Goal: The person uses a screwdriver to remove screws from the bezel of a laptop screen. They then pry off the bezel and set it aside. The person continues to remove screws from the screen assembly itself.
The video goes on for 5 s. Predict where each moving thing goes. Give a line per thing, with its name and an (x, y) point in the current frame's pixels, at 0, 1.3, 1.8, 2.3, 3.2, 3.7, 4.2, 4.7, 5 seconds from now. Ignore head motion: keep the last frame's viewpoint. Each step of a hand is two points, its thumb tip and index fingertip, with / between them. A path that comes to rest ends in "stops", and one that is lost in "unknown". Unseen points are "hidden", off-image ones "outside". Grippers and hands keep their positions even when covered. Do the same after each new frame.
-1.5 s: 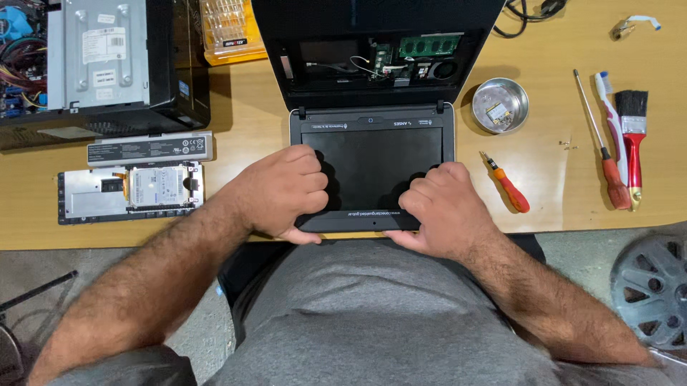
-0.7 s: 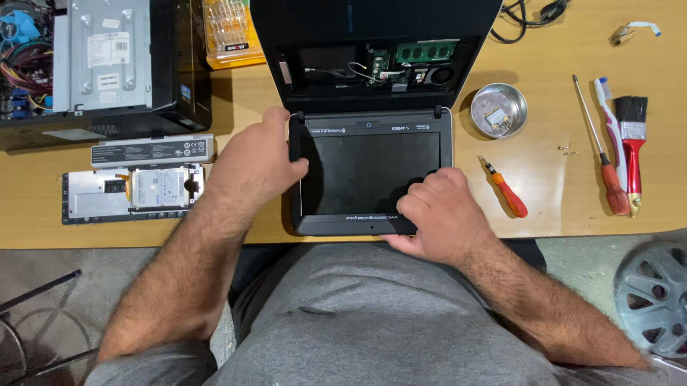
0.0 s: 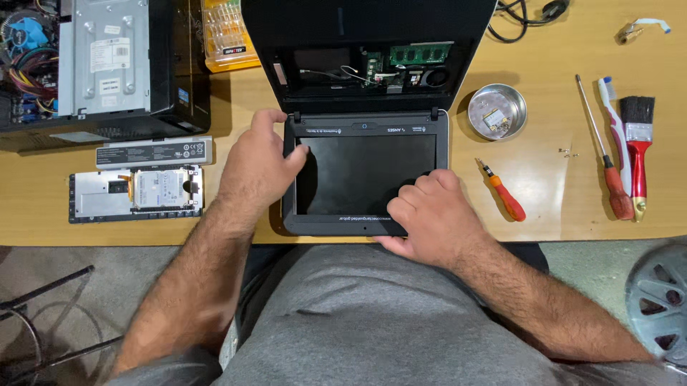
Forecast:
left hand: (302, 154)/(282, 123) (304, 135)/(306, 115) (317, 136)/(314, 127) (332, 123)/(328, 121) (333, 119)/(325, 125) (332, 119)/(326, 122) (333, 114)/(332, 112) stops
right hand: (379, 236)/(403, 213) (399, 199)/(410, 194) (415, 144)/(422, 122) (374, 144)/(374, 117) (358, 110)/(363, 111) (357, 107)/(360, 106) (430, 134)/(441, 122) (441, 136)/(448, 107) (432, 139)/(448, 111)

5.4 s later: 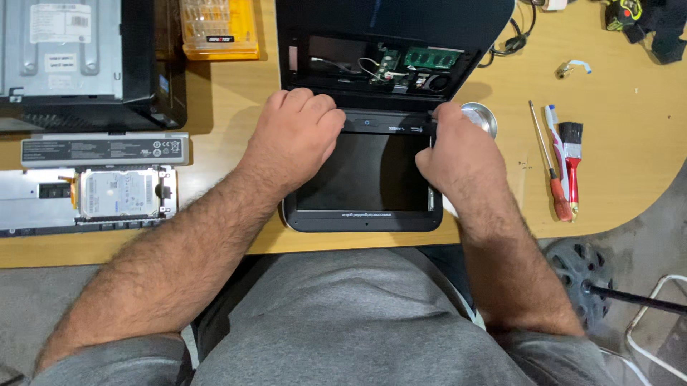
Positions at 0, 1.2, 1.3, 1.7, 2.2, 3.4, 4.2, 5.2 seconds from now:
black laptop screen bezel: (365, 172) (371, 173) (370, 173) (373, 175) (372, 175) (387, 200) (429, 227) (643, 166)
left hand: (335, 125)/(334, 121) (340, 126)/(340, 122) (340, 127)/(340, 123) (340, 126)/(340, 123) (337, 124)/(339, 120) (283, 183)/(270, 133) (322, 227)/(331, 202) (274, 168)/(276, 166)
right hand: (432, 150)/(442, 117) (436, 140)/(440, 119) (435, 141)/(441, 118) (436, 140)/(445, 122) (440, 141)/(449, 128) (473, 200)/(486, 158) (538, 227)/(532, 199) (676, 226)/(682, 229)

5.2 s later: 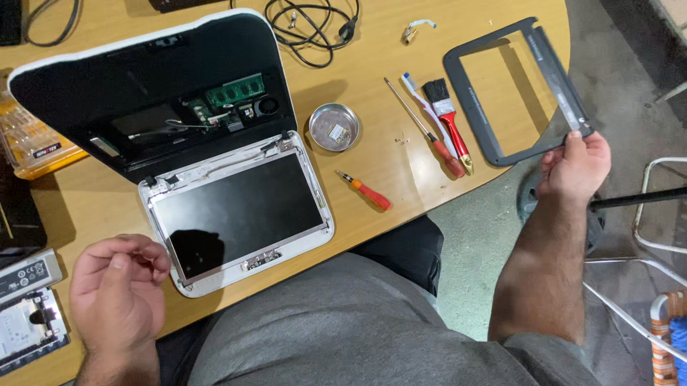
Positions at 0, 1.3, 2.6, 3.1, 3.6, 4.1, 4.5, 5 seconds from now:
black laptop screen bezel: (515, 92) (473, 95) stops
small red and orange screwdriver: (366, 191) (375, 188) (346, 216) (340, 215) (340, 217) (321, 218) (321, 220) (318, 214)
left hand: (129, 252)/(130, 250) (140, 250)/(139, 252) (264, 257)/(251, 203) (263, 256)/(251, 208) stops
right hand: (573, 135)/(577, 136) (379, 194)/(391, 186) (356, 222)/(358, 202) (353, 219)/(354, 200) (354, 222)/(345, 203) (333, 232)/(331, 218) (348, 221)/(329, 227) (340, 209)/(326, 207)

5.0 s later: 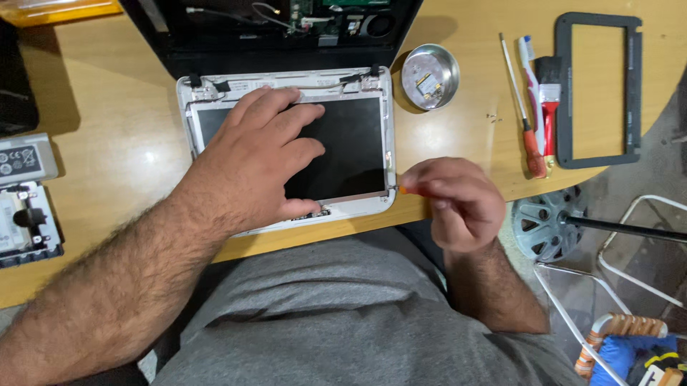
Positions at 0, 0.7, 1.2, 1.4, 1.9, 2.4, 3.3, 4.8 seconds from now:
small red and orange screwdriver: (413, 189) (421, 189) (422, 184) (420, 192) (415, 187) (415, 187) (428, 187) hidden
right hand: (440, 190)/(430, 186) (419, 205)/(428, 194) (441, 187)/(440, 178) (421, 220)/(433, 200) (438, 193)/(437, 185) (448, 186)/(430, 188) (446, 194)/(456, 189) (484, 140)/(485, 142)

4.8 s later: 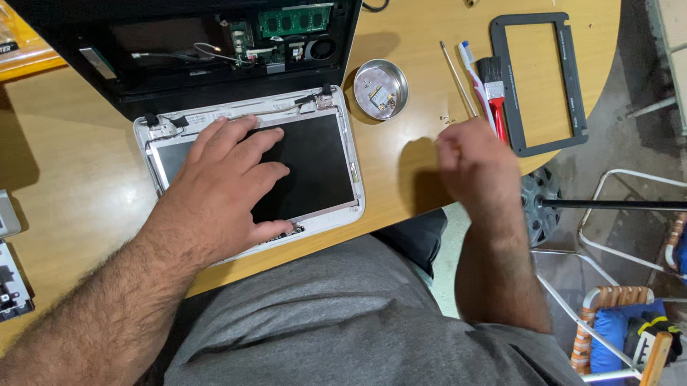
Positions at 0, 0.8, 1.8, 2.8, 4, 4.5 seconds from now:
small red and orange screwdriver: hidden (530, 137) (372, 95) (361, 101) stops
left hand: (287, 231)/(282, 174) (288, 230)/(283, 174) (285, 231)/(274, 174) (284, 229)/(271, 175) stops
right hand: (442, 141)/(444, 144) (519, 140)/(516, 121) (370, 96)/(382, 73) (366, 97)/(370, 82) (366, 95)/(379, 80) (365, 97)/(378, 82)

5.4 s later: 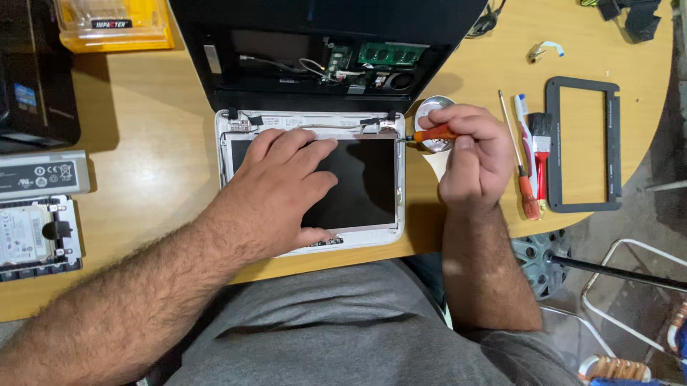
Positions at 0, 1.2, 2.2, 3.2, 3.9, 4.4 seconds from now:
small red and orange screwdriver: (434, 134) (434, 129) (434, 131) (431, 131) (458, 141) (394, 197)
left hand: (327, 238)/(327, 184) (329, 237)/(326, 185) (327, 238)/(326, 185) (328, 239)/(325, 187) (345, 243)/(345, 180) (346, 210)/(344, 188)
right hand: (465, 133)/(455, 127) (452, 126)/(462, 118) (462, 133)/(452, 121) (436, 127)/(449, 116) (487, 144)/(493, 127) (428, 207)/(433, 199)

